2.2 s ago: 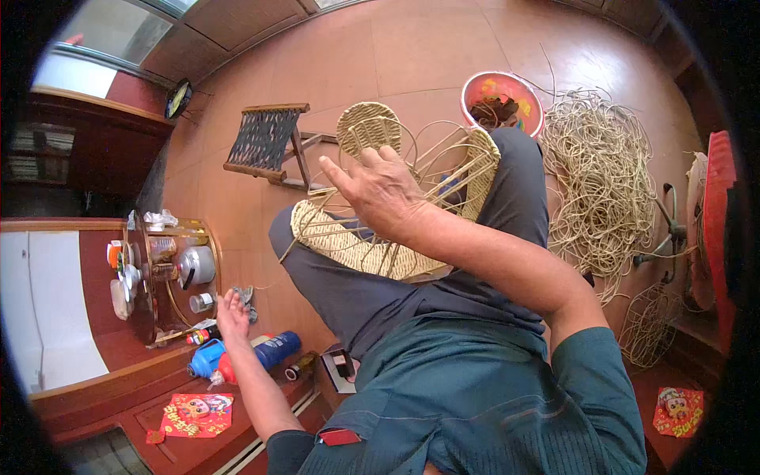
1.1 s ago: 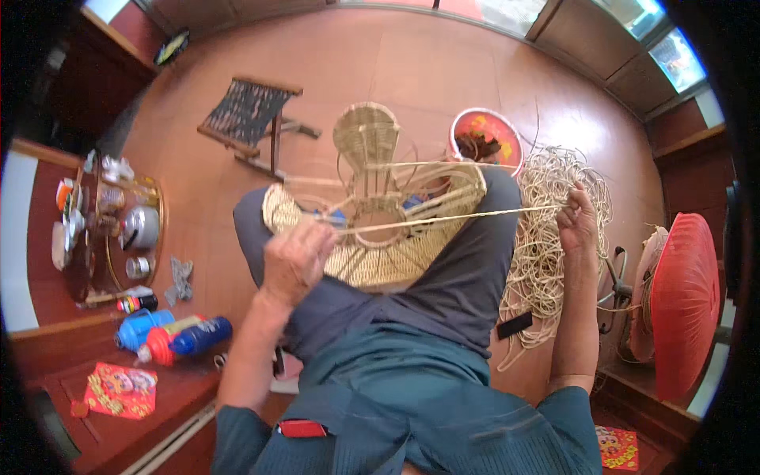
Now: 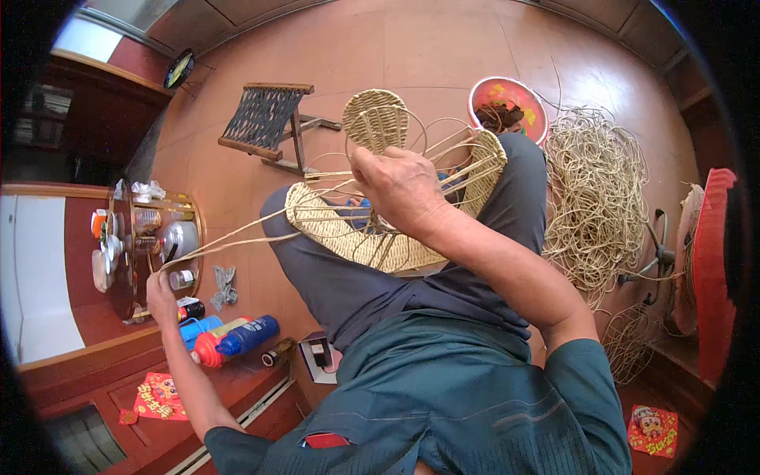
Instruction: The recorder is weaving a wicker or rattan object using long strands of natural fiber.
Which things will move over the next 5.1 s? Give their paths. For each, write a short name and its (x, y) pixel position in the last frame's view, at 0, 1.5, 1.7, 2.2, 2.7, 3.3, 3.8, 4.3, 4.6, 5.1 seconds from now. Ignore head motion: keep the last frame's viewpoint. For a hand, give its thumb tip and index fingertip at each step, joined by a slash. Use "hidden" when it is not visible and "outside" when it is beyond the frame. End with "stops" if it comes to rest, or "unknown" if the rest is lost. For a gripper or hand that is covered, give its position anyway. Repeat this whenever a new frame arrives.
long fiber weaving strand: (255, 228) (358, 190) (364, 172) (403, 143) (372, 135) (389, 145) (448, 152) (462, 101) (471, 115) (464, 174)
left hand: (163, 277)/(163, 278) (356, 199)/(352, 192) (364, 188)/(360, 178) (377, 184)/(382, 172) (389, 169)/(385, 164) (392, 183)/(390, 175) (405, 180)/(407, 173) (421, 175)/(420, 166) (422, 184)/(416, 176) (432, 178)/(430, 170)
right hand: (360, 177)/(364, 172) (361, 168)/(354, 127) (369, 168)/(367, 140) (430, 151)/(424, 144) (400, 141)/(378, 106) (398, 149)/(381, 107) (485, 150)/(482, 132) (471, 156)/(469, 131) (427, 164)/(432, 131) (499, 163)/(499, 138)

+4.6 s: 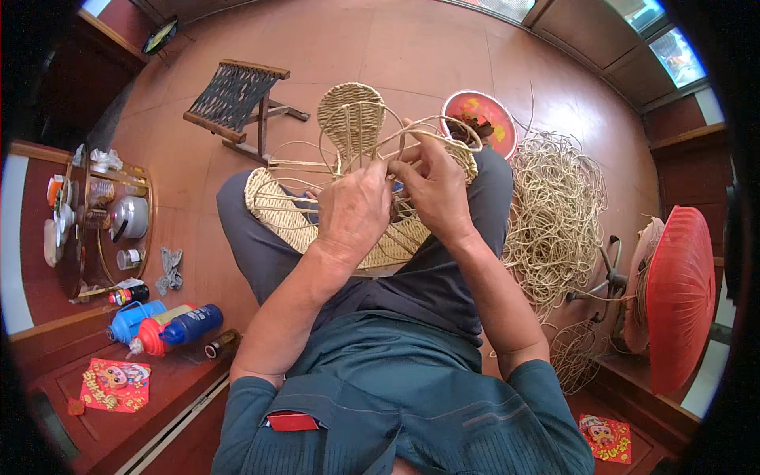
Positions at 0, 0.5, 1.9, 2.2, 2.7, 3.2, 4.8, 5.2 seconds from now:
long fiber weaving strand: (445, 123) (430, 180) (444, 127) (453, 134) (479, 183) (459, 165) (441, 156) (347, 135)
left hand: (386, 185)/(380, 175) (396, 180)/(396, 172) (388, 175)/(385, 170) (391, 176)/(384, 167) (401, 178)/(395, 169) (383, 159)/(378, 154) (338, 166)/(344, 139) (280, 117)/(290, 108)
right hand: (394, 165)/(403, 133) (467, 173)/(470, 149) (421, 175)/(425, 129) (406, 159)/(411, 122) (571, 189)/(570, 177) (504, 202)/(510, 180) (382, 192)/(376, 162) (370, 202)/(357, 166)

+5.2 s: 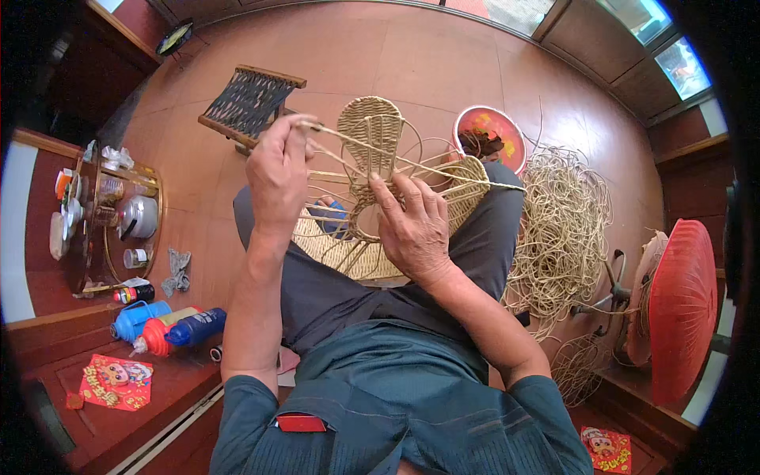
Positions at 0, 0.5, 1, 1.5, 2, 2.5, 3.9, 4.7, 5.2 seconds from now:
long fiber weaving strand: (368, 147) (392, 163) (419, 183) (358, 145) (317, 172) (227, 199) (334, 154) (269, 203) (211, 209)
left hand: (304, 125)/(313, 117) (380, 111)/(382, 93) (364, 153)/(357, 123) (336, 168)/(325, 175) (261, 182)/(257, 192) (160, 208)/(160, 223) (321, 176)/(329, 167) (184, 206)/(194, 218) (110, 217)/(122, 221)
right hand: (387, 213)/(375, 177) (379, 219)/(378, 172) (378, 219)/(376, 174) (385, 216)/(377, 177) (365, 195)/(364, 179) (351, 183)/(347, 167) (339, 172)/(342, 134) (514, 173)/(503, 170) (346, 186)/(355, 183)

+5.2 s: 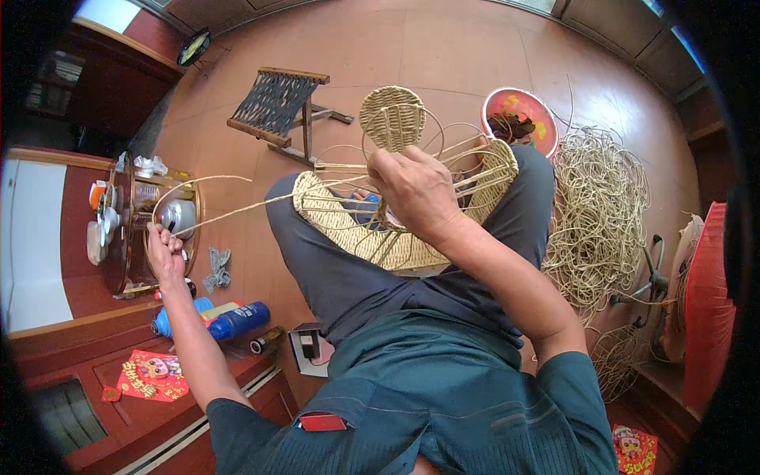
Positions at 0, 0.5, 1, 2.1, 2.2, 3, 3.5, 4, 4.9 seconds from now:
long fiber weaving strand: (243, 209) (289, 210) (334, 199) (429, 140) (414, 129) (403, 139) (475, 144) (483, 101) (523, 174)
left hand: (147, 222)/(159, 226) (240, 192)/(246, 189) (307, 197)/(317, 193) (395, 168)/(394, 161) (396, 163)/(394, 158) (401, 169)/(398, 163) (424, 170)/(422, 166) (436, 174)/(434, 168) (443, 178)/(442, 171)
right hand: (373, 178)/(381, 175) (372, 164)/(358, 118) (366, 169)/(354, 117) (447, 127)/(438, 114) (433, 131)/(427, 102) (414, 155)/(412, 108) (537, 150)/(534, 126) (482, 162)/(488, 126) (571, 170)/(571, 146)

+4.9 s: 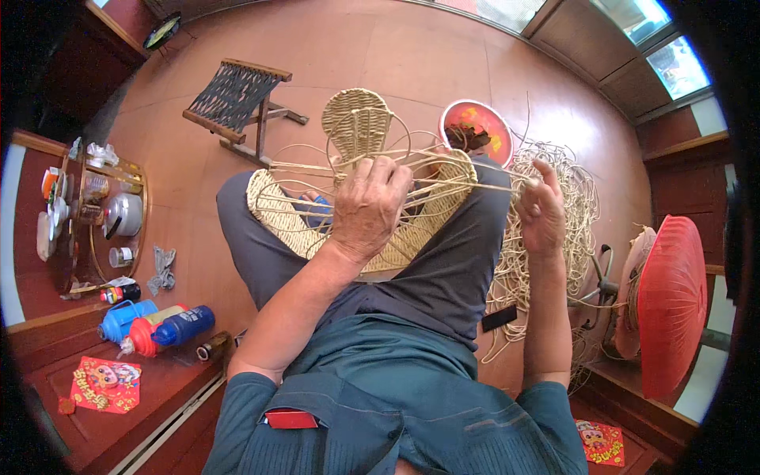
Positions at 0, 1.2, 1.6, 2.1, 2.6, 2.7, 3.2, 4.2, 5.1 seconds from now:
long fiber weaving strand: (481, 184) (463, 160) (455, 157) (469, 184) (471, 166) (465, 166) (447, 157) (417, 151) (389, 136)
left hand: (402, 183)/(403, 177) (398, 177)/(392, 171) (395, 179)/(388, 175) (397, 176)/(401, 168) (393, 164)/(389, 158) (390, 160)/(385, 155) (384, 152)/(380, 146) (373, 166)/(382, 146) (354, 95)/(359, 100)
right hand: (529, 183)/(531, 161) (436, 197)/(440, 155) (399, 168)/(404, 146) (530, 184)/(529, 170) (514, 219)/(516, 202) (477, 214)/(479, 190) (388, 193)/(392, 158) (385, 194)/(387, 162) (363, 209)/(364, 164)

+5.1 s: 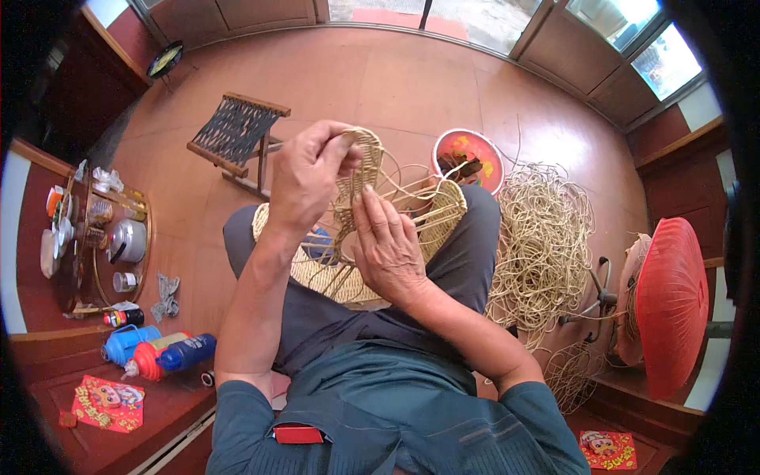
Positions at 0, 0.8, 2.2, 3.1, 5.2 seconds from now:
long fiber weaving strand: (382, 172) (386, 175) (350, 173) (207, 231) (386, 174)
left hand: (349, 135)/(354, 139) (355, 176)/(351, 147) (333, 186)/(322, 190) (149, 230)/(147, 240) (340, 212)/(346, 201)
right hand: (361, 241)/(361, 199) (360, 238)/(361, 195) (367, 230)/(361, 199) (331, 207)/(342, 211) (413, 187)/(403, 196)

